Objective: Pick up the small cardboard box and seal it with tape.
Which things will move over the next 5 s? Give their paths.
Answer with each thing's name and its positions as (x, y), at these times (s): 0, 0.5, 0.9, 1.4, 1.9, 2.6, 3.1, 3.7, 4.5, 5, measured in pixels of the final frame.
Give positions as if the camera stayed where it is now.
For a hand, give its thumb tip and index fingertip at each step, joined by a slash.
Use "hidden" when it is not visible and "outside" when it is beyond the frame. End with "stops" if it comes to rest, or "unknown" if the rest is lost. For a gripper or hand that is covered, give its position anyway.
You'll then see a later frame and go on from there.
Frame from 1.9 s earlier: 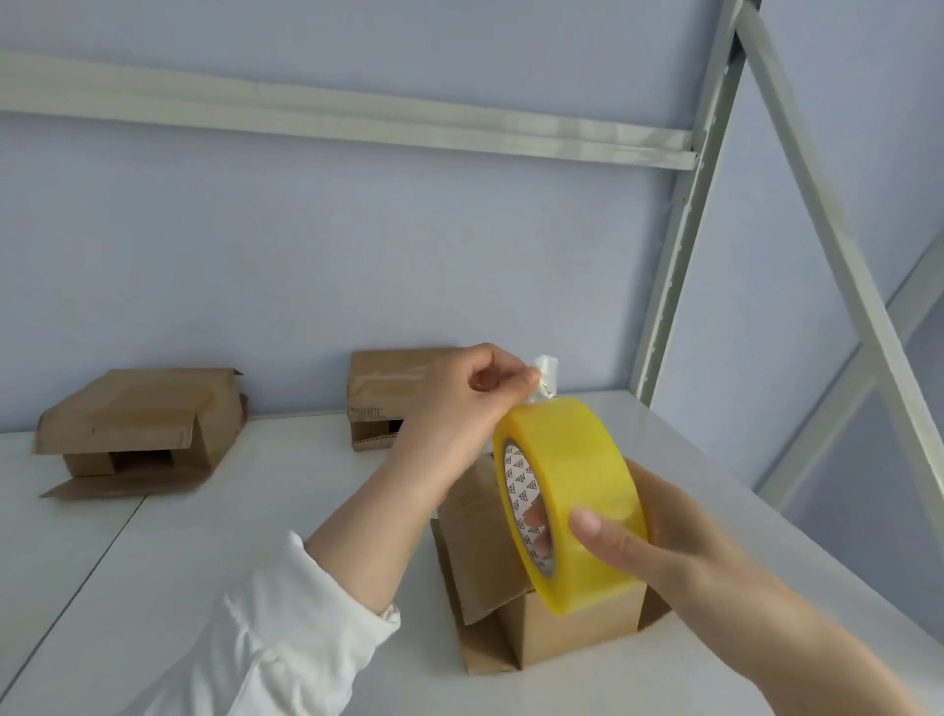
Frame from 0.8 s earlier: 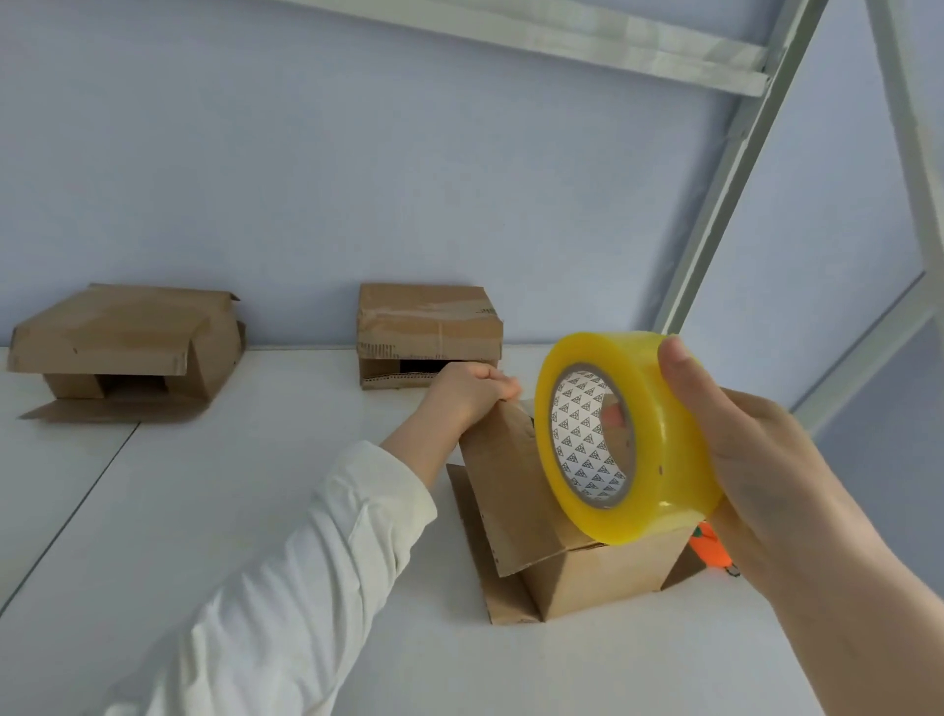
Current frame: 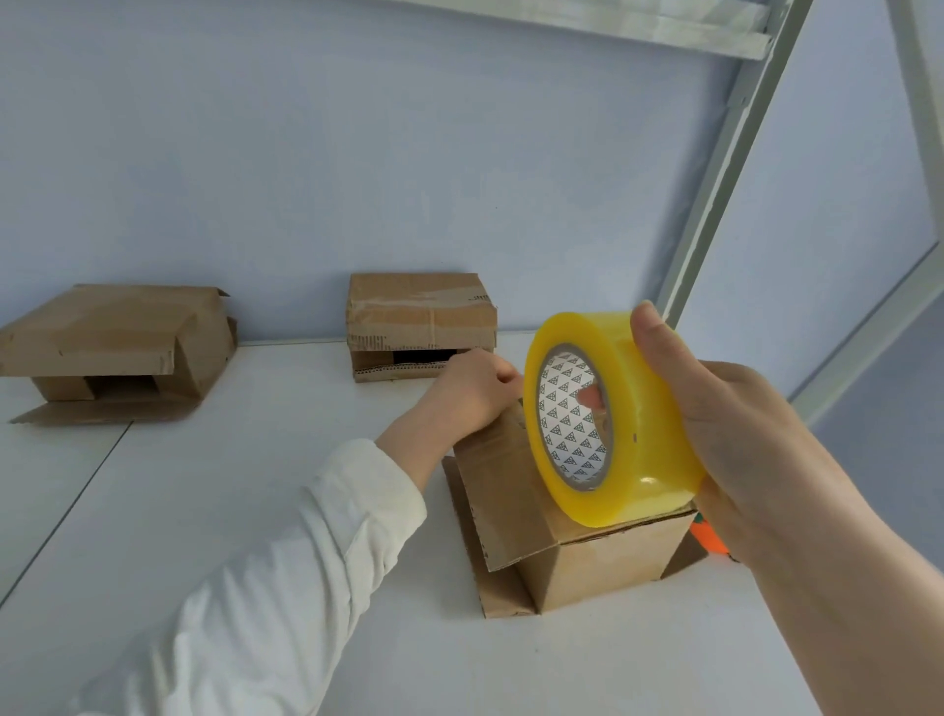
yellow packing tape roll: (612, 418) (619, 413) (694, 502) (697, 495) (600, 398) (677, 477) (677, 482) (706, 563) (717, 612) (682, 646)
small cardboard box: (565, 509) (563, 510) (581, 531) (564, 496) (551, 470) (555, 470) (556, 470) (569, 474) (591, 472) (605, 480)
right hand: (637, 309)/(601, 379) (614, 392)/(570, 427) (731, 454)/(634, 496) (705, 378)/(651, 461) (594, 309)/(571, 377) (710, 409)/(643, 463) (692, 388)/(662, 469) (719, 472)/(688, 552) (714, 517)/(699, 587) (670, 536)/(656, 599)

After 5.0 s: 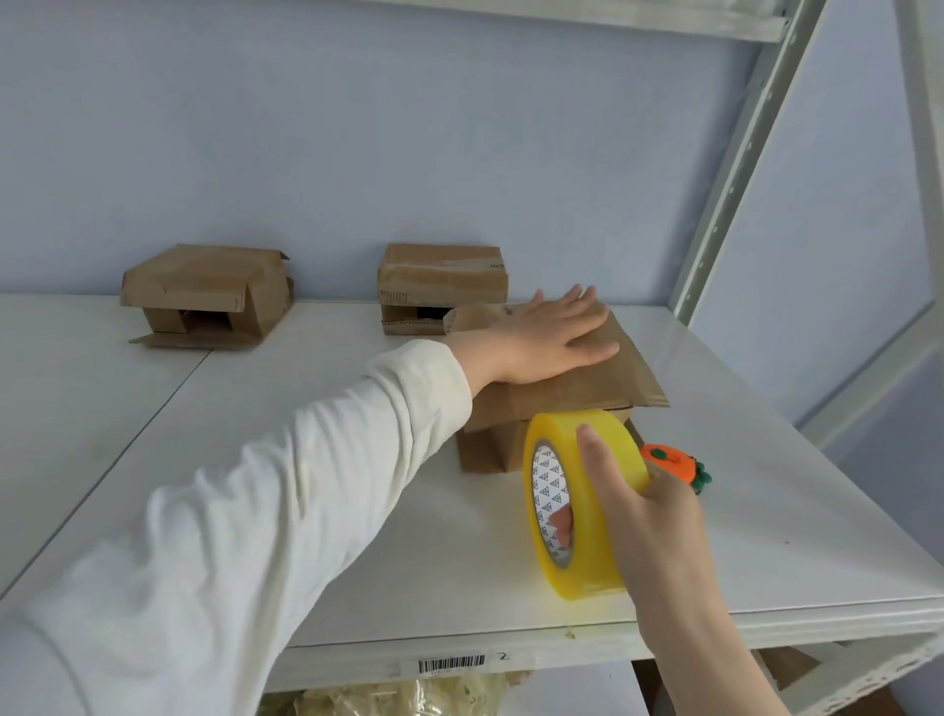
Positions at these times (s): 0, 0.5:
yellow packing tape roll: (584, 502) (546, 458)
left hand: (607, 349)/(604, 306) (577, 377)/(584, 327)
right hand: (586, 422)/(572, 470) (543, 391)/(524, 434)

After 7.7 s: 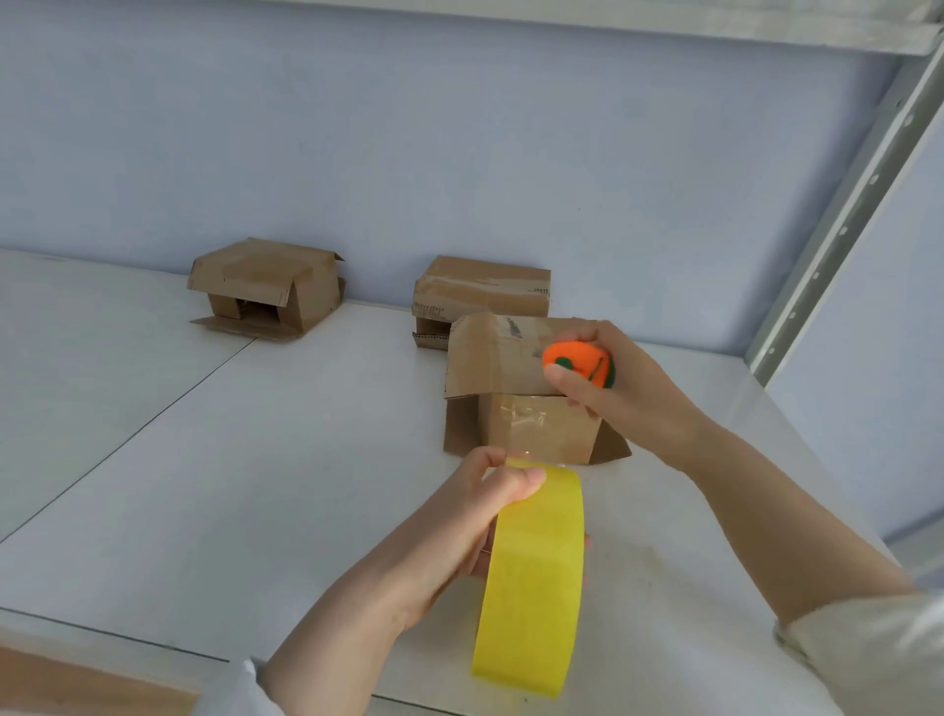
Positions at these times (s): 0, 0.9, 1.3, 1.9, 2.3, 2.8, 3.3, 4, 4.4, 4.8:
yellow packing tape roll: (529, 576) (363, 497) (327, 405) stops
small cardboard box: (531, 391) (531, 391) (531, 391) (560, 426) (570, 452) (567, 460) (568, 460) (568, 447) (570, 447) (572, 454)
orange carrot-shaped cutter: (578, 365) (393, 391) (374, 400) stops
left hand: (504, 487)/(506, 493) (347, 465)/(276, 351) (309, 365)/(301, 316) (526, 332)/(516, 304) (532, 388)/(491, 404) (566, 367)/(557, 333) (573, 354)/(562, 329) (555, 352)/(529, 319) (543, 358)/(520, 339) (568, 374)/(567, 338)
right hand: (538, 366)/(552, 345) (348, 364)/(354, 393) (407, 282)/(407, 300) (567, 492)/(539, 398) (644, 415)/(662, 365) (577, 376)/(588, 341) (584, 365)/(592, 334) (624, 361)/(656, 327) (652, 371)/(661, 369) (574, 384)/(579, 344)

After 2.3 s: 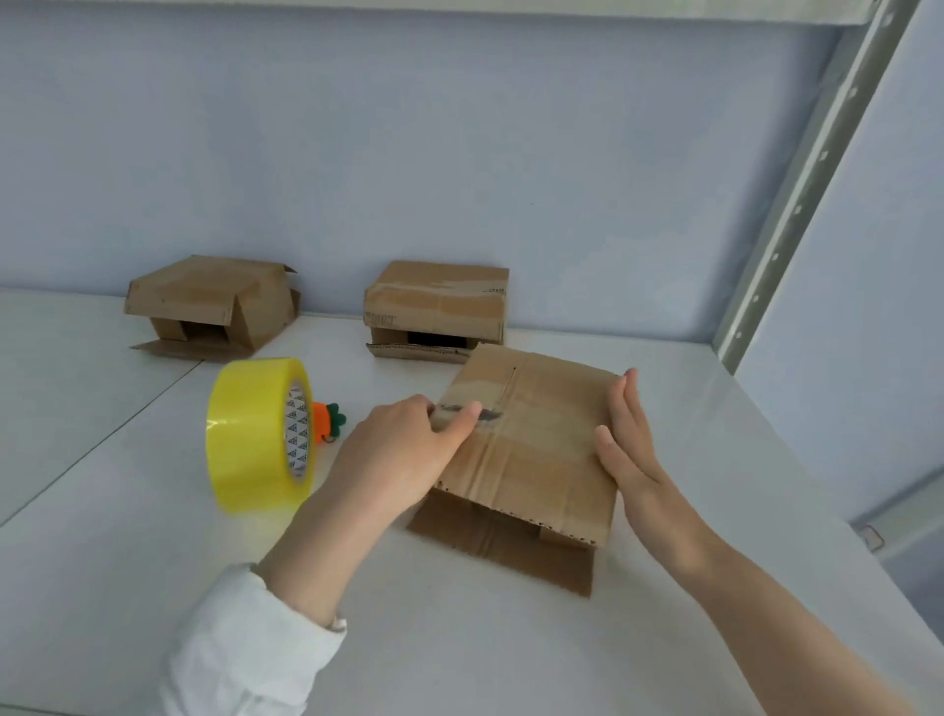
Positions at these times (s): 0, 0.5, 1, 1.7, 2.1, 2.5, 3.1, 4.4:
yellow packing tape roll: (261, 434) (261, 434) (261, 434) (261, 434) (261, 434) (261, 434) (261, 434) (215, 522)
small cardboard box: (524, 461) (526, 468) (525, 469) (521, 456) (521, 456) (527, 463) (521, 460) (489, 449)
orange carrot-shaped cutter: (323, 422) (323, 422) (323, 422) (323, 422) (323, 422) (323, 422) (323, 422) (326, 402)
left hand: (476, 397)/(440, 415) (517, 371)/(510, 335) (522, 357)/(513, 330) (501, 357)/(478, 323) (488, 364)/(469, 344) (519, 378)/(519, 340) (446, 401)/(405, 372) (220, 458)/(250, 443)
right hand: (592, 419)/(611, 363) (528, 380)/(541, 342) (533, 368)/(544, 333) (572, 362)/(606, 323) (597, 371)/(615, 366) (525, 388)/(531, 345) (576, 406)/(565, 384) (267, 392)/(291, 386)

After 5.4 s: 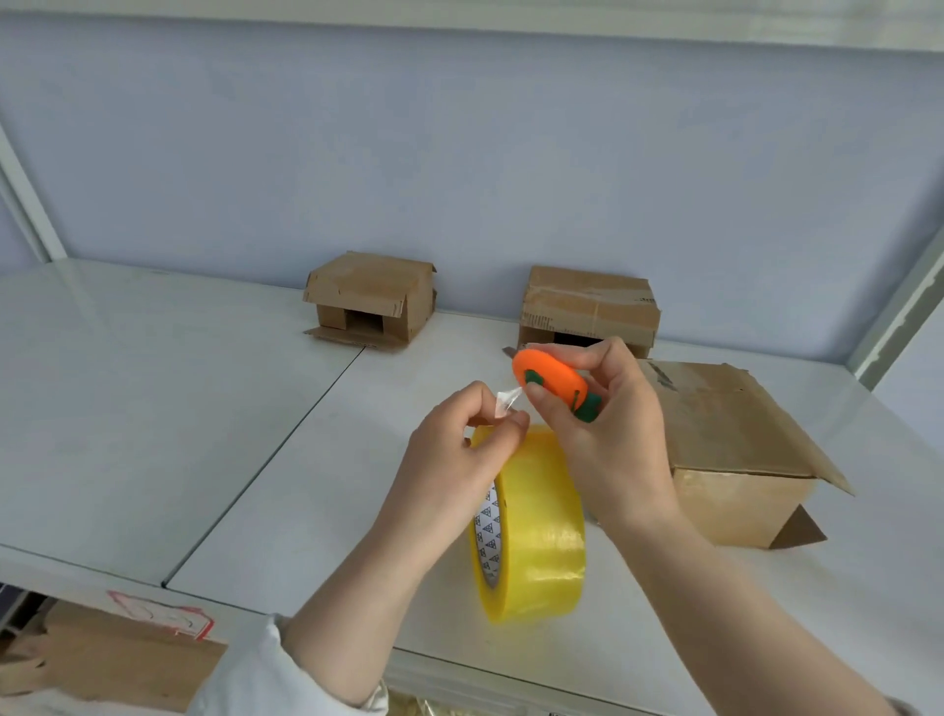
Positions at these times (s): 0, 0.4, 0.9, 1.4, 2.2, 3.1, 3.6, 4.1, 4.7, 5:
yellow packing tape roll: (528, 524) (529, 519) (496, 512) (576, 530) (786, 597) (759, 378) (733, 326) (728, 335) (732, 330) (752, 341)
small cardboard box: (715, 450) (715, 450) (715, 450) (715, 450) (715, 450) (715, 450) (697, 457) (695, 467) (679, 461) (705, 475)
orange carrot-shaped cutter: (553, 381) (570, 384) (871, 560) (770, 587) (799, 576) stops
left hand: (525, 408)/(506, 436) (546, 398)/(517, 436) (519, 412)/(524, 424) (593, 421)/(602, 433) (807, 457)/(811, 477) (696, 288)/(693, 293) (655, 342)/(655, 344) (645, 360)/(619, 373) (657, 350)/(637, 378) (676, 363)/(658, 391)
right hand: (521, 388)/(536, 359) (570, 349)/(551, 346) (872, 528)/(880, 532) (740, 569)/(763, 531) (840, 516)/(819, 518) (843, 385)/(741, 367) (760, 251)/(728, 314) (735, 241)/(724, 303) (746, 322)/(698, 353) (773, 317)/(732, 337)

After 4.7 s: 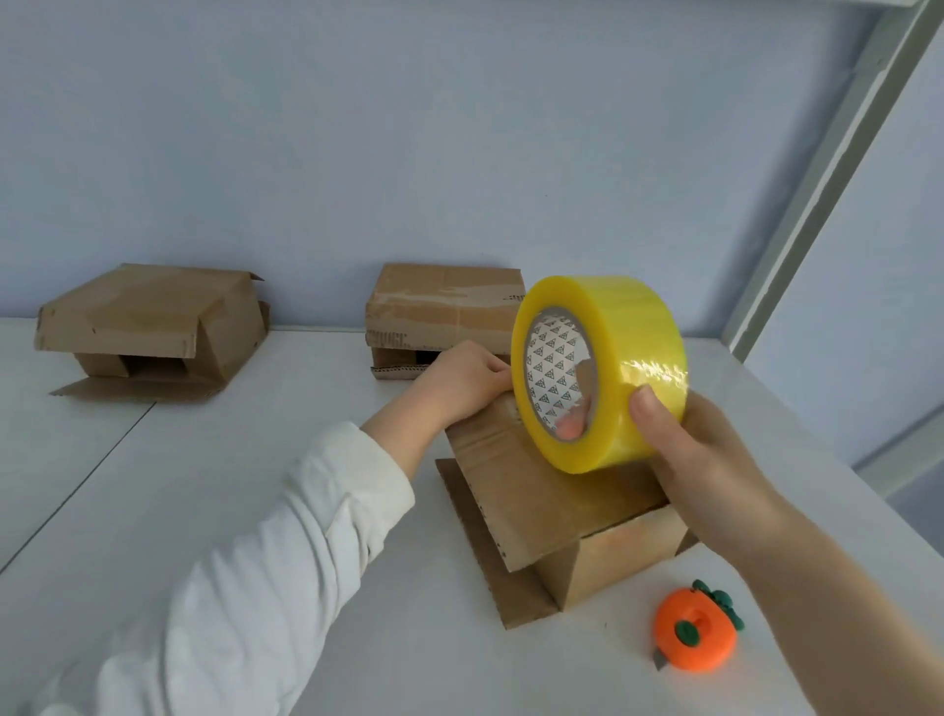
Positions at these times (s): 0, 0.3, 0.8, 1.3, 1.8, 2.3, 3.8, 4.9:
yellow packing tape roll: (599, 373) (628, 394) (689, 421) (616, 373) (630, 418) (682, 668) (594, 281) (635, 281)
small cardboard box: (568, 499) (601, 526) (606, 522) (578, 483) (562, 463) (579, 456) (558, 472) (605, 476)
left hand: (529, 369)/(512, 403) (551, 386)/(534, 423) (516, 372)/(513, 394) (527, 350)/(517, 379) (522, 353)/(515, 365) (530, 351)/(518, 368) (543, 355)/(548, 405) (551, 389)/(552, 381)
right hand: (613, 376)/(559, 412) (647, 367)/(600, 386) (705, 363)/(681, 427) (645, 323)/(621, 359) (645, 319)/(611, 408) (672, 537)/(648, 609) (687, 229)/(594, 283) (638, 256)/(603, 274)

